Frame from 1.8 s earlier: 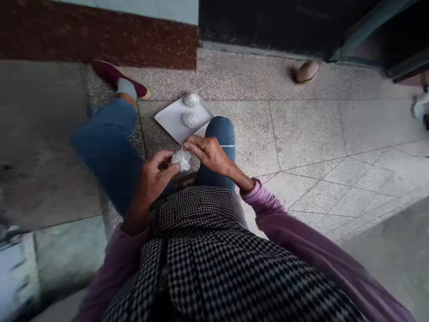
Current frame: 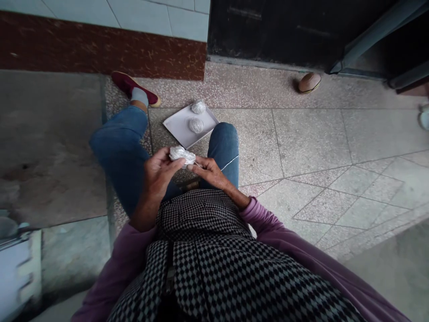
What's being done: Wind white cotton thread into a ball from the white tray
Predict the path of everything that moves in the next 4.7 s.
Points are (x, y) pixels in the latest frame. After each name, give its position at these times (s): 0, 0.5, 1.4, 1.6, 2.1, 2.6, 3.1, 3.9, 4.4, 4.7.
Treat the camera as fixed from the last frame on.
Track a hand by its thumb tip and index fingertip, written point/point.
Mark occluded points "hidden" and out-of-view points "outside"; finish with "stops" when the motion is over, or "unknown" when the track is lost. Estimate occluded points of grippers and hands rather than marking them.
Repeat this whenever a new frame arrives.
oblong white thread ball: (182, 156) (190, 163) (177, 153) (179, 157) (173, 154) (190, 166) (178, 159) (178, 159) (170, 152) (145, 146)
left hand: (187, 157)/(176, 152) (191, 163)/(180, 160) (179, 157)/(167, 154) (184, 160)/(174, 154) (176, 159)/(170, 154) (188, 171)/(185, 162) (183, 163)/(176, 157) (187, 163)/(177, 156) (173, 157)/(166, 153) (146, 151)/(144, 152)
right hand: (177, 163)/(185, 173) (181, 144)/(192, 157) (171, 172)/(183, 181) (176, 170)/(187, 177) (172, 170)/(184, 179) (179, 143)/(195, 156) (174, 174)/(190, 179) (177, 175)/(193, 178) (170, 172)/(188, 179) (189, 157)/(201, 165)

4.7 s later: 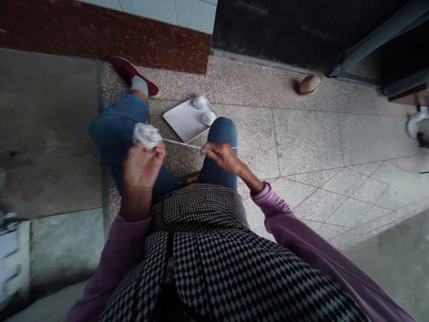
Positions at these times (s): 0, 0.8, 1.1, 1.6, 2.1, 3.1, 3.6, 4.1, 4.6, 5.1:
oblong white thread ball: (147, 136) (10, 132) (142, 130) (158, 136) (180, 149) (184, 153) (182, 148) (188, 154) (181, 151) (180, 148)
left hand: (149, 141)/(146, 143) (7, 128)/(52, 131) (143, 136)/(129, 134) (164, 141)/(150, 134) (182, 155)/(177, 148) (189, 159)/(182, 153) (183, 151)/(174, 147) (193, 158)/(191, 148) (189, 158)/(181, 149) (182, 154)/(170, 146)
right hand: (191, 150)/(203, 159) (181, 227)/(189, 219) (247, 133)/(246, 141) (163, 159)/(160, 162) (177, 147)/(189, 160) (179, 156)/(191, 164) (173, 168)/(188, 177) (188, 140)/(199, 155) (182, 149)/(193, 159) (175, 164)/(189, 172)

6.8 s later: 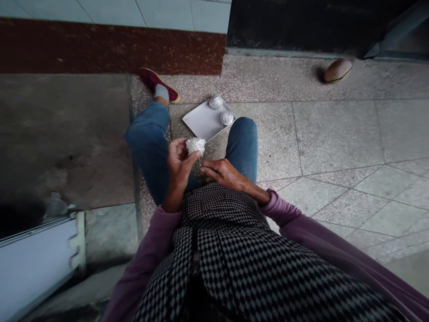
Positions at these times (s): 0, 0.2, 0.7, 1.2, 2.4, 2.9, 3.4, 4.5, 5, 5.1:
oblong white thread ball: (196, 147) (210, 155) (197, 148) (212, 159) (203, 154) (210, 159) (212, 161) (199, 149) (211, 158) (211, 158)
small round white thread ball: (227, 118) (223, 118) (224, 117) (213, 123) (206, 125) stops
left hand: (201, 150)/(187, 143) (210, 159)/(204, 149) (204, 154)/(191, 142) (213, 166)/(210, 151) (204, 159)/(201, 146) (209, 163)/(204, 152) (211, 163)/(208, 154) (205, 155)/(193, 144) (212, 161)/(207, 151) (212, 161)/(207, 151)
right hand: (194, 169)/(206, 176) (203, 143)/(213, 151) (196, 163)/(207, 172) (205, 146)/(218, 149) (201, 147)/(213, 160) (199, 149)/(210, 155) (199, 141)/(212, 147) (196, 169)/(205, 178) (207, 141)/(215, 153) (204, 140)/(214, 153)

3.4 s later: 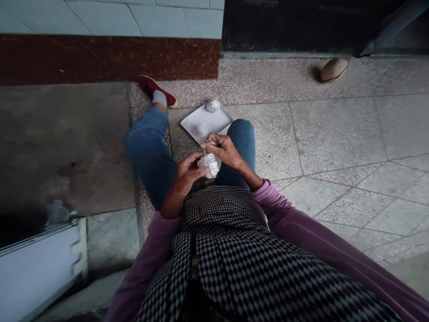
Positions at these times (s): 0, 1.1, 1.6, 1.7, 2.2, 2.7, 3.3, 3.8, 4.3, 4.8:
oblong white thread ball: (209, 165) (196, 153) (208, 162) (208, 162) (197, 153) (194, 152) (200, 156) (203, 159) (193, 152) (187, 150)
small round white thread ball: (201, 129) (201, 129) (201, 129) (201, 129) (201, 129) (201, 129) (201, 129) (199, 134) (199, 135) (204, 138)
left hand: (208, 167)/(205, 158) (202, 158)/(190, 148) (208, 164)/(204, 155) (209, 165)/(204, 155) (201, 157)/(189, 153) (195, 156)/(186, 152) (201, 161)/(197, 149) (207, 163)/(201, 156) (199, 158)/(186, 150) (187, 154)/(181, 146)
right hand: (195, 145)/(209, 151) (193, 173)/(203, 181) (202, 145)/(212, 157) (200, 144)/(211, 156) (192, 167)/(205, 175) (190, 164)/(205, 173) (196, 147)/(209, 161) (200, 148)/(211, 157) (194, 169)/(205, 175) (191, 161)/(202, 170)

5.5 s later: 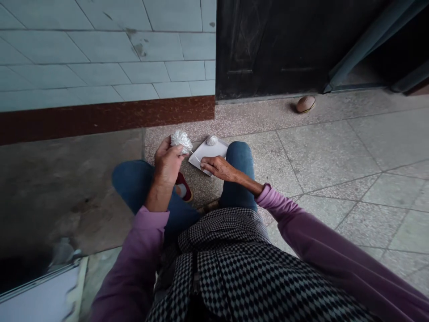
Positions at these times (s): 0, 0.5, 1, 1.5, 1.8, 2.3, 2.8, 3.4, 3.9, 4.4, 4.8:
oblong white thread ball: (181, 141) (187, 117) (182, 104) (192, 116) (176, 101) (190, 112) (184, 107) (176, 104) (186, 111) (172, 105) (187, 111)
small round white thread ball: (208, 157) (209, 150) (207, 148) (200, 144) (205, 147) (205, 146) (207, 141) (214, 142) (202, 129) (198, 138) (199, 138)
left hand: (183, 145)/(177, 139) (187, 120)/(182, 114) (186, 106)/(175, 101) (189, 110)/(193, 113) (177, 102)/(173, 99) (187, 107)/(190, 110) (190, 111)/(180, 107) (181, 105)/(169, 105) (182, 105)/(183, 108) (180, 105)/(167, 104) (187, 114)/(180, 109)
right hand: (198, 165)/(205, 171) (179, 109)/(194, 119) (185, 123)/(192, 128) (190, 95)/(207, 111) (184, 115)/(195, 127) (187, 93)/(206, 107) (183, 105)/(196, 118) (177, 122)/(188, 130) (182, 95)/(196, 110) (178, 126)/(190, 130) (181, 103)/(197, 116)

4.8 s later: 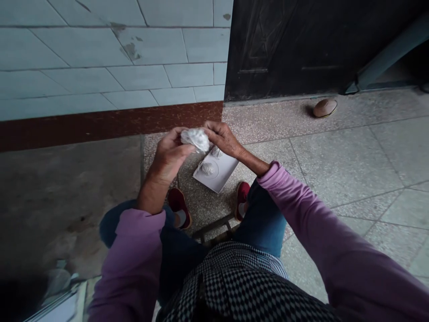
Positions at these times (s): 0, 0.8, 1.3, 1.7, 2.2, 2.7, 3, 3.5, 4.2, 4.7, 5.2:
oblong white thread ball: (195, 139) (200, 142) (198, 141) (195, 138) (208, 149) (187, 133) (205, 148) (180, 135) (187, 136) (203, 148) (187, 135)
small round white thread ball: (208, 168) (208, 168) (208, 168) (208, 168) (208, 168) (208, 168) (208, 168) (208, 168) (211, 174) (217, 186) (217, 185)
left hand: (196, 145)/(186, 134) (199, 148)/(191, 135) (206, 149)/(195, 135) (198, 147)/(185, 133) (209, 157)/(200, 142) (196, 141)/(175, 134) (208, 158)/(195, 141) (191, 140)/(173, 132) (189, 142)/(178, 135) (204, 152)/(199, 148) (194, 140)/(178, 132)
right hand: (187, 127)/(207, 139) (192, 128)/(209, 141) (196, 131)/(210, 143) (197, 148)/(209, 155) (200, 126)/(215, 140) (194, 155)/(201, 161) (199, 131)/(211, 142) (190, 159)/(201, 164) (189, 147)/(200, 154) (193, 126)/(211, 139) (191, 149)/(200, 157)

